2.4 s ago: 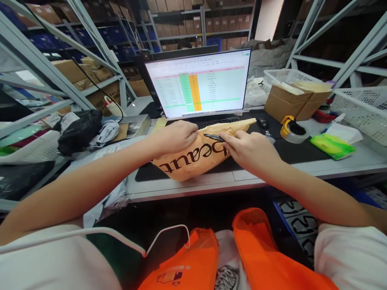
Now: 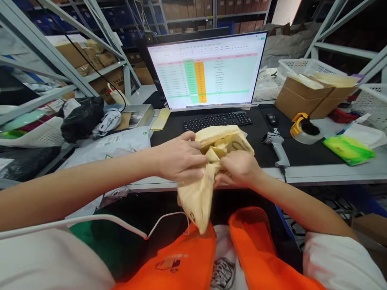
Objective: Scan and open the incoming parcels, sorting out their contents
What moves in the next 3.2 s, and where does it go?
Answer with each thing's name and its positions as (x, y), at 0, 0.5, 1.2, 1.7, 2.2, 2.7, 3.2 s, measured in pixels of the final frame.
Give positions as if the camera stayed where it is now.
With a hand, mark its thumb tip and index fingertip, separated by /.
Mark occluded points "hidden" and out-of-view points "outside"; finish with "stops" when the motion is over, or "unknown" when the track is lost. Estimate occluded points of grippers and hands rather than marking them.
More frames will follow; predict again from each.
yellow mailer bag with black lettering: (207, 169) (202, 177) (206, 201) (195, 189) (186, 180) (183, 186) (181, 150)
white and cream pouch with small barcode: hidden hidden hidden hidden hidden (192, 170) (167, 165)
left hand: (206, 177)/(197, 172) (189, 172)/(173, 175) (197, 239)/(179, 225) unknown
right hand: (210, 176)/(221, 172) (221, 179)/(232, 181) (214, 230)/(232, 225) unknown

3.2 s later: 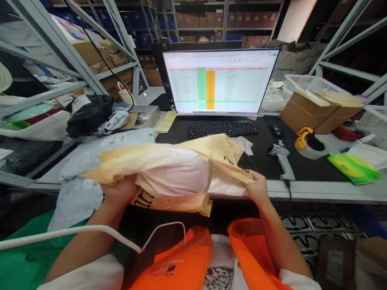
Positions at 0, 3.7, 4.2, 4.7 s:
white and cream pouch with small barcode: (175, 172) hidden (172, 153) (169, 153)
left hand: (141, 165)/(147, 164) (336, 255)/(326, 223) (165, 168)/(144, 165) (169, 160)/(164, 158)

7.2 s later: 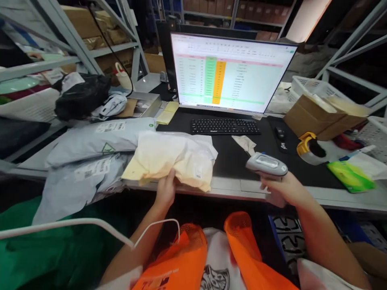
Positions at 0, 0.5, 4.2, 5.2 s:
grey barcode scanner: (267, 168) hidden (296, 169) (296, 167)
grey SF mailer bag: (82, 184) (82, 184) (153, 189) hidden
left hand: (174, 168)/(178, 168) (155, 179)/(158, 173) (143, 184)/(138, 191) unknown
right hand: (259, 178)/(258, 171) (269, 147)/(271, 150) (290, 161)/(296, 166) (242, 131)/(243, 130)

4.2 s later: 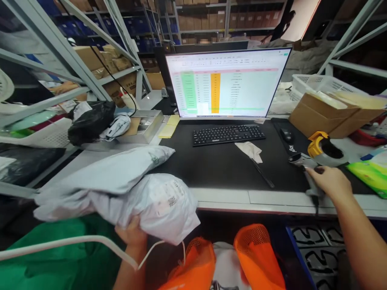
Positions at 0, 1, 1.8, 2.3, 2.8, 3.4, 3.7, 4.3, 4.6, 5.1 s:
black utility knife: (263, 174) (263, 174) (259, 166) (261, 165) (223, 123) (263, 162) stops
grey SF mailer bag: (158, 205) hidden hidden (162, 173) (163, 182) (168, 179) (162, 190) (174, 182) (165, 193) (179, 189)
right hand: (302, 166)/(310, 170) (245, 137)/(247, 136) (259, 173)/(264, 173) (260, 170)/(259, 164) (236, 131)/(233, 126) (203, 161)/(200, 146) (187, 159)/(192, 161) (218, 183)/(226, 188) (209, 183)/(208, 184) (215, 176)/(219, 154)

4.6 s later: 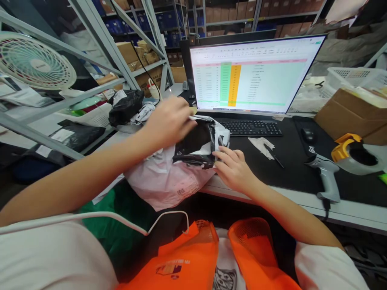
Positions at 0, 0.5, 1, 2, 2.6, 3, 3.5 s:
grey barcode scanner: (327, 176) (327, 176) (327, 176) hidden (287, 183) (253, 155) (247, 155)
grey SF mailer bag: (178, 165) (190, 165) (191, 178) (201, 155) stops
white and cream pouch with black lettering: hidden (203, 156) (152, 103) (231, 165) (240, 178) (243, 187) (242, 180)
left hand: (196, 124)/(192, 125) (193, 163)/(192, 166) (139, 121)/(151, 118) (215, 180)/(229, 179) (225, 195)/(234, 200) (227, 176)/(229, 173) (226, 171)/(216, 144)
right hand: (217, 166)/(215, 167) (223, 161)/(230, 143) (247, 178)/(254, 189) unknown

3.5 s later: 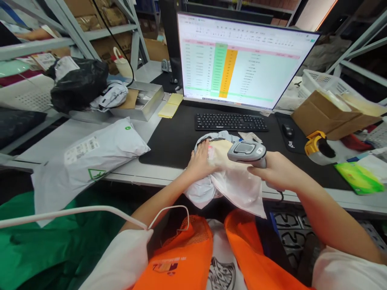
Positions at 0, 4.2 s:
grey barcode scanner: (249, 154) (353, 197)
grey SF mailer bag: (203, 177) (323, 282)
left hand: (220, 168)/(208, 140) outside/(340, 284)
right hand: (251, 168)/(248, 164) outside

